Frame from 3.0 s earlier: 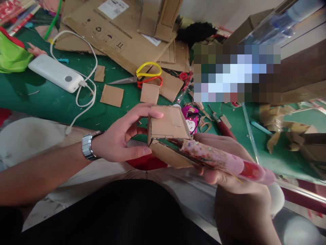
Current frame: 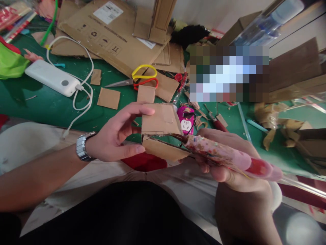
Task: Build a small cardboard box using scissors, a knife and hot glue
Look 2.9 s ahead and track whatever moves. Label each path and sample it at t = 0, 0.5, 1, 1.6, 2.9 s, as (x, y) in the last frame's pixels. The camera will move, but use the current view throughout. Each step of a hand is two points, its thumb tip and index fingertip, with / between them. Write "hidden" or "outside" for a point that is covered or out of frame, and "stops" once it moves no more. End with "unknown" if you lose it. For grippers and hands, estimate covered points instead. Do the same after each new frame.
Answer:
pink hot glue gun: (230, 157) (230, 158) (232, 158) (238, 157) hidden

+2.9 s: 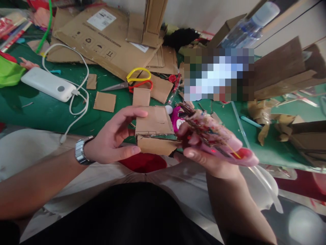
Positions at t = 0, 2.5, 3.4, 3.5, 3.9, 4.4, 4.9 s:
pink hot glue gun: hidden (197, 133) (197, 132) (196, 132) (195, 130) (188, 133) (189, 133)
left hand: (140, 154)/(148, 116) (141, 136)/(148, 120) (142, 136)/(147, 121) (142, 136)/(147, 121) (142, 136)/(147, 123) (143, 140)/(147, 127) (145, 150)/(147, 133)

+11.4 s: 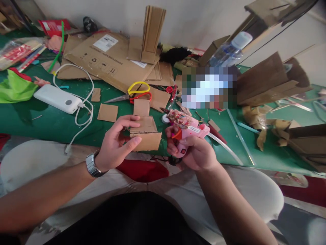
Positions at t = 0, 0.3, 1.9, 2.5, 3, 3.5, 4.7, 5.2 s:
small cardboard box: (145, 134) (141, 132) (131, 126) (131, 129) (131, 128) (131, 128) (142, 123) (144, 124)
pink hot glue gun: (185, 129) (185, 124) hidden (245, 141) (245, 134) (248, 133) hidden (237, 132)
left hand: (141, 138)/(139, 127) (131, 129)/(134, 120) (115, 115)/(128, 114) (116, 117)/(129, 116) (115, 115)/(127, 117) (115, 115)/(128, 118) (124, 117)/(137, 111) (134, 129)/(132, 117)
right hand: (179, 141)/(175, 132) (179, 127)/(173, 131) unknown

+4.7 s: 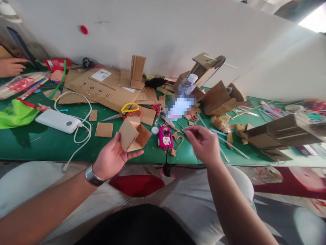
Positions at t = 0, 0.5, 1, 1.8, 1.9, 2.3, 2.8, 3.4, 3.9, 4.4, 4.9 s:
small cardboard box: (134, 135) (136, 135) (139, 139) (136, 141) (135, 141) (132, 140) (132, 143) (132, 145) (132, 145) (138, 144) (127, 130)
left hand: (120, 131)/(130, 125) (129, 139)/(126, 131) (138, 148)/(133, 132) (136, 146)/(136, 130) (135, 146)/(136, 130) (136, 150)/(136, 132) (138, 154)/(136, 133) (140, 159)/(138, 140) (139, 159)/(136, 136) (141, 161)/(133, 127) (133, 145)/(117, 120)
right hand: (186, 131)/(185, 131) (132, 150)/(143, 149) (138, 151)/(138, 135) (143, 145)/(140, 138) (143, 146)/(140, 138) (143, 150)/(142, 142) (147, 147)/(144, 140) (146, 148)/(143, 141) (145, 149)/(143, 143) (148, 143)/(145, 135) (142, 118)/(136, 118)

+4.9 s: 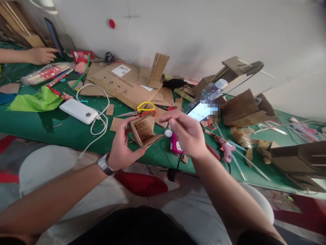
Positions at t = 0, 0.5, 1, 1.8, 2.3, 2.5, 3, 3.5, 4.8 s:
small cardboard box: (145, 131) (147, 140) (144, 137) (152, 144) (160, 158) (159, 157) (172, 156) (173, 159) (142, 136)
scissors with yellow and red handles: (138, 112) (139, 113) (180, 101) (176, 148) (183, 148) (182, 148) (194, 147) (198, 147) (211, 151)
left hand: (149, 147)/(137, 119) (146, 154)/(139, 130) (135, 141)/(138, 118) (157, 164)/(147, 143) (155, 184)/(155, 152) (154, 185)/(149, 132) (132, 135)/(150, 128) (154, 182)/(155, 134) (128, 128)/(143, 126)
right hand: (164, 121)/(156, 120) (147, 115)/(141, 110) (172, 111)/(172, 100) (157, 158)/(170, 151) (169, 150)/(175, 151) (167, 152)/(175, 151) (179, 148)/(183, 148) (179, 148)/(188, 150) (210, 154)/(192, 153)

